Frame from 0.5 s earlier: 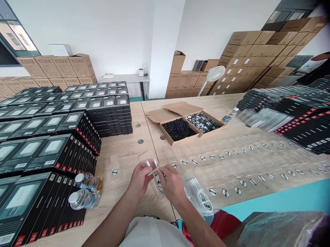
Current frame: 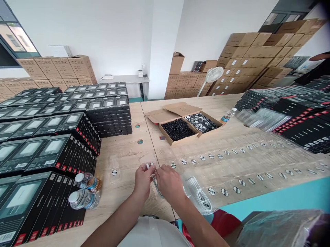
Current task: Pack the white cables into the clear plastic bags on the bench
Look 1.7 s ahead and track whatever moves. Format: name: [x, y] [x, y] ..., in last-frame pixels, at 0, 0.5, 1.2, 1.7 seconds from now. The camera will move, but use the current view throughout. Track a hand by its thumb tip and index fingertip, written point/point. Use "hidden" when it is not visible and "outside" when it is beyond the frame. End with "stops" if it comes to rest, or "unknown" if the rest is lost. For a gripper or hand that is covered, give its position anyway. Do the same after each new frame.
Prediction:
coiled white cable: [155, 180] [152, 177] [155, 188] [153, 183]
clear plastic bag with round sticker: [154, 176] [151, 176] [156, 189] [153, 185]
left hand: [157, 165]/[153, 166] [148, 159]/[146, 163] [157, 167]/[154, 171] [152, 166]/[151, 164]
right hand: [157, 171]/[158, 177] [159, 180]/[160, 173] [156, 181]/[156, 173] [155, 175]/[153, 172]

